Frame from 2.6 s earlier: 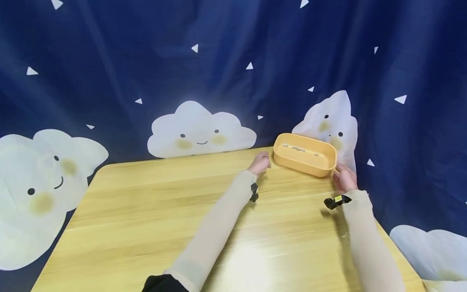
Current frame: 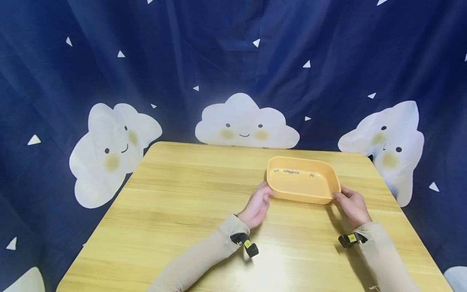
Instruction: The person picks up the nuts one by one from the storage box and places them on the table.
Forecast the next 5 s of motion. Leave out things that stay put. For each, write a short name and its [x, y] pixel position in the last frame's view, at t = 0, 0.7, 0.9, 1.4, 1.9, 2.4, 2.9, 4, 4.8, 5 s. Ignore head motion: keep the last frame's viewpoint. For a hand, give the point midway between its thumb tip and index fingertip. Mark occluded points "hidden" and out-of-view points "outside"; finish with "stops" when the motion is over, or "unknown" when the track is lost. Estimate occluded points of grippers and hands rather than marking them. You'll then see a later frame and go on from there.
left hand: [269, 186] [270, 174] [269, 175] [269, 177] [269, 178] [270, 180] [270, 179] [272, 170] [284, 173] [283, 174]
right hand: [336, 188] [328, 171] [329, 173] [332, 174] stops

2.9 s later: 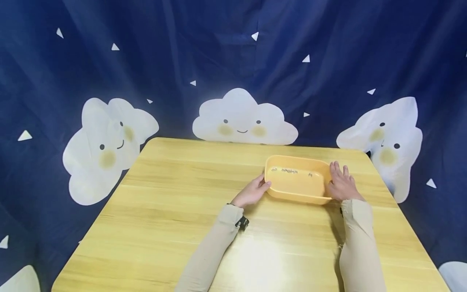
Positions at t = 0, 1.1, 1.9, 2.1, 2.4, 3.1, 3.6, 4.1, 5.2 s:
left hand: [269, 176] [271, 167] [283, 170] [282, 171] [281, 174] stops

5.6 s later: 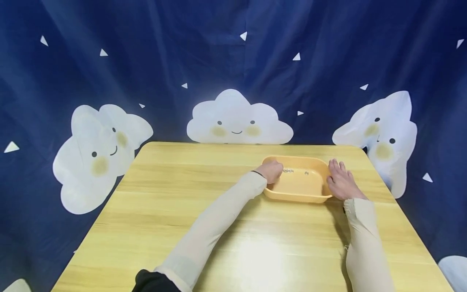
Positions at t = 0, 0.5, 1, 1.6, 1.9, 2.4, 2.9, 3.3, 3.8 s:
small metal nut: hidden hidden hidden hidden hidden hidden [269, 171] [259, 169] [243, 169]
left hand: [275, 175] [274, 174] [273, 173] [273, 174] [272, 172] [267, 168] [268, 169] [259, 167] [243, 167]

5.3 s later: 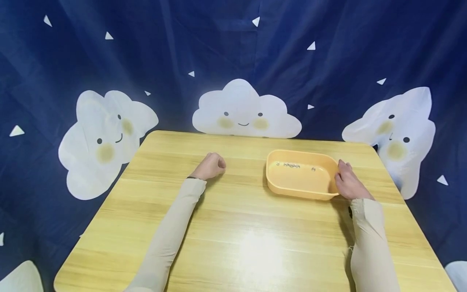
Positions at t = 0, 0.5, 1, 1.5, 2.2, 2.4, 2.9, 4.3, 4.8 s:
left hand: [224, 169] [224, 170] [224, 170] [224, 170] [221, 169] [220, 169] [221, 168] [274, 156] [283, 167]

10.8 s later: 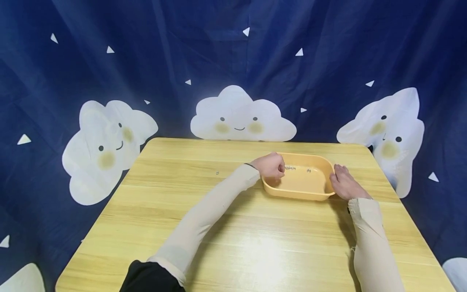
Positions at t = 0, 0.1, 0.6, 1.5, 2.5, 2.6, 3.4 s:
small metal nut: hidden hidden [280, 168] [266, 162] [242, 165] [239, 166] [234, 172]
left hand: [280, 176] [282, 175] [280, 169] [267, 161] [242, 165] [240, 166] [234, 174]

